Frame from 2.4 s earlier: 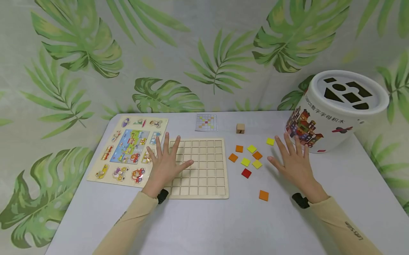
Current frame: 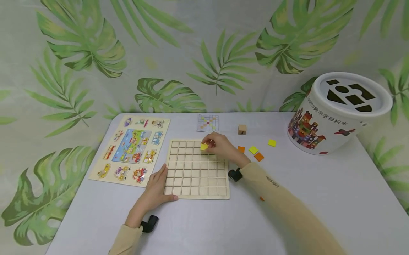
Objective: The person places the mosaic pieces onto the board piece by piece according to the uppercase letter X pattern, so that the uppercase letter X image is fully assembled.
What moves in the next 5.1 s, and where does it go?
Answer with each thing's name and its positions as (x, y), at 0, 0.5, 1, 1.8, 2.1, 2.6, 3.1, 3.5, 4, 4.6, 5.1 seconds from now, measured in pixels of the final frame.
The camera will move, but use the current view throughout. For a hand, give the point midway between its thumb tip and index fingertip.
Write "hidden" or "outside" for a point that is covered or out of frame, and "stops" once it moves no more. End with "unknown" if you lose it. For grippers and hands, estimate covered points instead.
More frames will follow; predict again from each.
yellow square mosaic tile: (204, 147) (182, 150) stops
orange square mosaic tile: (241, 149) (241, 149) (241, 149) (241, 150) (236, 148) (213, 150) stops
orange square mosaic tile: (259, 157) (259, 157) (259, 157) (259, 157) (259, 157) (259, 157) (259, 157) (259, 157) (262, 150) (242, 151) (194, 154)
right hand: (206, 148) (185, 150) (195, 147) (242, 151) (238, 149) (214, 151) (222, 147) (255, 146) (257, 153) (242, 153) (195, 156)

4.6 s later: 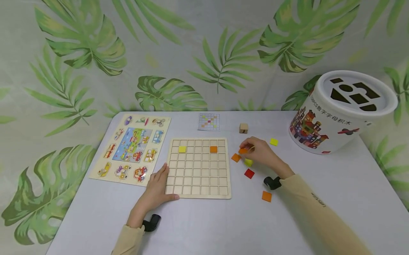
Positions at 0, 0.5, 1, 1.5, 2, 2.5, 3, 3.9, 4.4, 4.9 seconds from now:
orange square mosaic tile: (244, 150) (195, 154) (189, 156) stops
yellow square mosaic tile: (255, 149) (255, 149) (255, 149) (255, 149) (255, 149) (219, 152) (206, 157) stops
red square mosaic tile: (249, 173) (249, 173) (249, 173) (249, 173) (249, 173) (249, 173) (249, 173) (249, 173) (245, 173) (205, 162)
right hand: (243, 152) (197, 155) (192, 157) (236, 147) (255, 150) (221, 153) (208, 157) (254, 173) (247, 174) (208, 163)

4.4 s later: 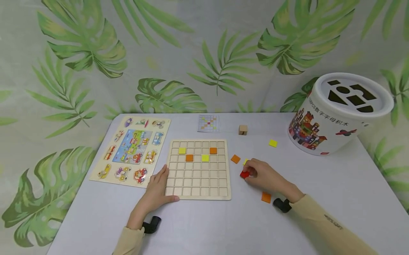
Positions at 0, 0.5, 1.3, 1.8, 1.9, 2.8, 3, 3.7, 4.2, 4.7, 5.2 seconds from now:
orange square mosaic tile: (189, 158) (189, 158) (189, 158) (189, 158) (189, 158) (189, 158) (189, 158) (189, 158) (225, 148) (232, 149) (240, 149)
red square mosaic tile: (245, 174) (205, 163) (197, 165) stops
right hand: (246, 175) (207, 164) (203, 163) (240, 157) (241, 158) (236, 160) (223, 158) (193, 157) (228, 145) (229, 148) (207, 158)

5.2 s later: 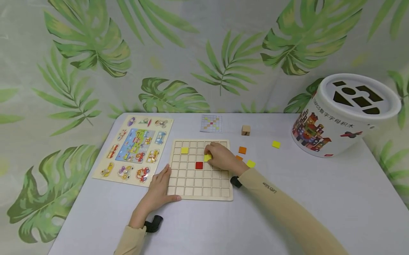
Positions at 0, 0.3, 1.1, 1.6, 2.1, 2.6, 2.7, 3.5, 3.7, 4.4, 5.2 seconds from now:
orange square mosaic tile: (242, 150) (242, 150) (242, 150) (242, 150) (243, 150) (217, 154) (210, 157) stops
yellow square mosaic tile: (208, 157) (208, 158) (191, 157) stops
orange square mosaic tile: (239, 158) (239, 158) (239, 158) (239, 158) (239, 158) (239, 158) (239, 158) (239, 158) (239, 158) (238, 159) (191, 173)
right hand: (210, 158) (210, 158) (195, 153) (212, 148) (245, 151) (220, 155) (214, 156) (245, 155) (251, 161) (241, 161) (195, 173)

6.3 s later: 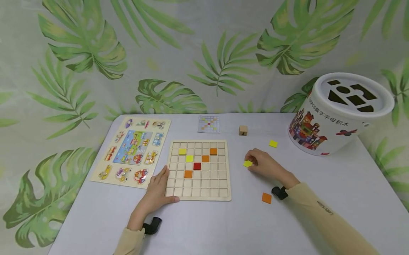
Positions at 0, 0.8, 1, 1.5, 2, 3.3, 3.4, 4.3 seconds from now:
yellow square mosaic tile: (248, 164) (206, 174) stops
orange square mosaic tile: (267, 198) (267, 198) (267, 198) (267, 198) (266, 198) (179, 183) stops
right hand: (249, 164) (209, 174) (208, 174) (243, 174) (267, 198) (181, 183) (182, 183) (276, 146)

